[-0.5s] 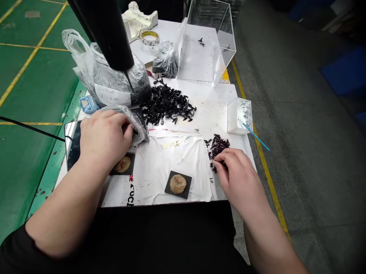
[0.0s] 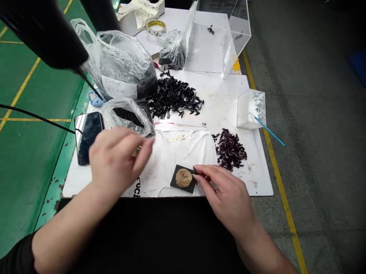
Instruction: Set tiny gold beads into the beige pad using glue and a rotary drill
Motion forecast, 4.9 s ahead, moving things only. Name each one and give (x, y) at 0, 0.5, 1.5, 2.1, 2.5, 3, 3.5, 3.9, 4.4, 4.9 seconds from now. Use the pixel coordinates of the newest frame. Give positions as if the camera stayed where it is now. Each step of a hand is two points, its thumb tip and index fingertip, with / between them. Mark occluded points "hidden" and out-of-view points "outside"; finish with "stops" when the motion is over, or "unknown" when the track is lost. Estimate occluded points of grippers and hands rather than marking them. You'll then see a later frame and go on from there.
thin blue glue applicator: (269, 131) (269, 131) (271, 132) (291, 121) (307, 125) (332, 131) (239, 173) (229, 176) stops
small dark purple plastic part: (194, 171) (185, 176) stops
left hand: (152, 141)/(144, 147) (178, 183)/(181, 181) (178, 175)/(180, 178) (176, 174)/(177, 178) (177, 173)/(179, 176) (175, 171)/(179, 173) (179, 174)/(179, 173) stops
right hand: (199, 175)/(192, 169) (192, 180)/(186, 175) (271, 137)/(281, 126) (301, 128)/(299, 121) unknown

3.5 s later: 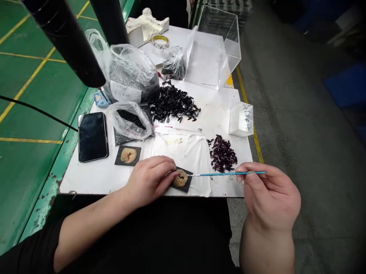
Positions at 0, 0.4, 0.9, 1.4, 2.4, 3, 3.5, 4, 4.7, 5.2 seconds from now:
thin blue glue applicator: (230, 174) (221, 176) (220, 174) (221, 175) (262, 127) (258, 139) stops
small black T-shaped plastic part: hidden hidden hidden hidden hidden hidden (187, 114) (189, 145) (183, 179) (182, 180)
left hand: (177, 173)/(177, 172) (177, 171)/(177, 172) (177, 172)/(176, 173) (177, 172)/(176, 173) (173, 175)/(177, 178) (175, 175)/(174, 178) (173, 176)/(172, 179) (175, 175)/(173, 176) (172, 189)/(177, 185) (173, 190)/(179, 184)
right hand: (246, 173)/(248, 167) (236, 174)/(238, 169) (232, 173)/(234, 166) (234, 173)/(236, 167) (274, 132)/(270, 127) (190, 123)/(187, 124) (191, 116)/(189, 119) (194, 150)/(195, 151) (194, 182)/(186, 180) (195, 181)/(185, 180)

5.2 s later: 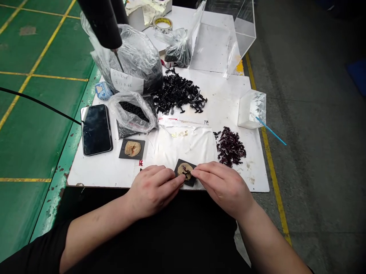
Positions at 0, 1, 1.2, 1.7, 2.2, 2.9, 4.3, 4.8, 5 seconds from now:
black electric rotary drill: (100, 23) (100, 23) (100, 23) (100, 23) (100, 23) (100, 23) (100, 23) hidden (345, 41)
beige pad on black square base: (185, 172) (185, 172) (183, 172) (182, 171) (182, 172) (182, 172) (182, 179) stops
left hand: (179, 184)/(185, 177) (181, 182)/(185, 177) (181, 183)/(184, 177) (180, 183)/(184, 176) (181, 184)/(183, 176) (182, 184)/(184, 177) (175, 177)/(179, 174) (169, 172)/(173, 174) (176, 179)/(177, 176)
right hand: (201, 175)/(191, 174) (203, 144)/(199, 144) (193, 135)/(190, 136) (190, 135)/(189, 138) (193, 141)/(190, 143) (194, 175)/(189, 174) unknown

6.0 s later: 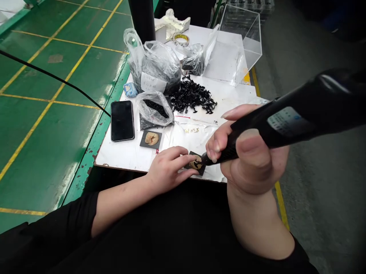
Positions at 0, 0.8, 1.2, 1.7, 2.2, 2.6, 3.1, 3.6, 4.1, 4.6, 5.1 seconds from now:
black electric rotary drill: (283, 120) (277, 134) (264, 130) (189, 2) stops
small dark purple plastic part: hidden hidden hidden hidden (192, 142) (236, 49) stops
small black T-shaped plastic part: (197, 164) hidden hidden hidden (191, 143) (236, 49) stops
small dark purple plastic part: hidden hidden hidden hidden hidden hidden hidden (226, 124) (212, 143) (198, 157) (196, 162)
left hand: (198, 172)/(195, 158) (197, 173)/(198, 167) (198, 173)/(197, 166) (196, 173)/(198, 166) (189, 155)/(193, 142) (158, 107)/(155, 112) (158, 99)/(152, 110) (179, 146)/(181, 147) (187, 158)/(189, 158) (191, 164)/(192, 162) (192, 168)/(193, 167)
right hand: (242, 132)/(231, 118) (218, 161)/(215, 139) (215, 168)/(208, 143) (200, 159)/(200, 152) (207, 140)/(208, 143) (249, 74)/(239, 76) (233, 131)/(227, 134) (230, 127)/(226, 130) (214, 145)/(211, 144) (202, 155)/(199, 160) (200, 164)/(196, 160)

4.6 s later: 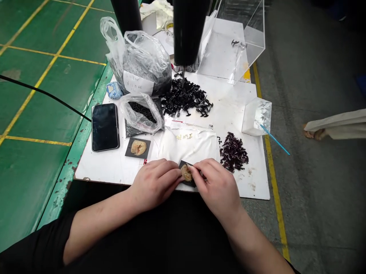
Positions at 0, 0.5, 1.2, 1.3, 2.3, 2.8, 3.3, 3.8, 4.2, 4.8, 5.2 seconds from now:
thin blue glue applicator: (275, 139) (275, 139) (278, 142) (284, 136) (324, 145) (314, 141) (292, 133) (331, 140) (255, 169) (230, 176) (229, 176)
right hand: (193, 167)/(191, 172) (192, 177)/(188, 172) (280, 146)/(294, 137) (286, 143)/(292, 137) outside (337, 153)/(351, 144) (312, 138)/(317, 133) outside (289, 173)/(300, 170) (249, 175)/(256, 172) (248, 177)/(253, 173)

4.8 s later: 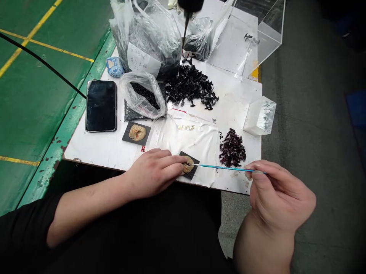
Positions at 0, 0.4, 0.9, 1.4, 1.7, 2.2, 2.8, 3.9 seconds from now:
thin blue glue applicator: (231, 169) (229, 169) (229, 170) (237, 171) (308, 145) (295, 137) (294, 138) (294, 140)
right hand: (249, 169)/(258, 166) (249, 171)/(255, 167) (247, 171)/(254, 167) (260, 172)/(274, 171) (336, 157)/(353, 153) (312, 147)/(312, 143) (313, 145)/(305, 162) (316, 147)/(307, 165)

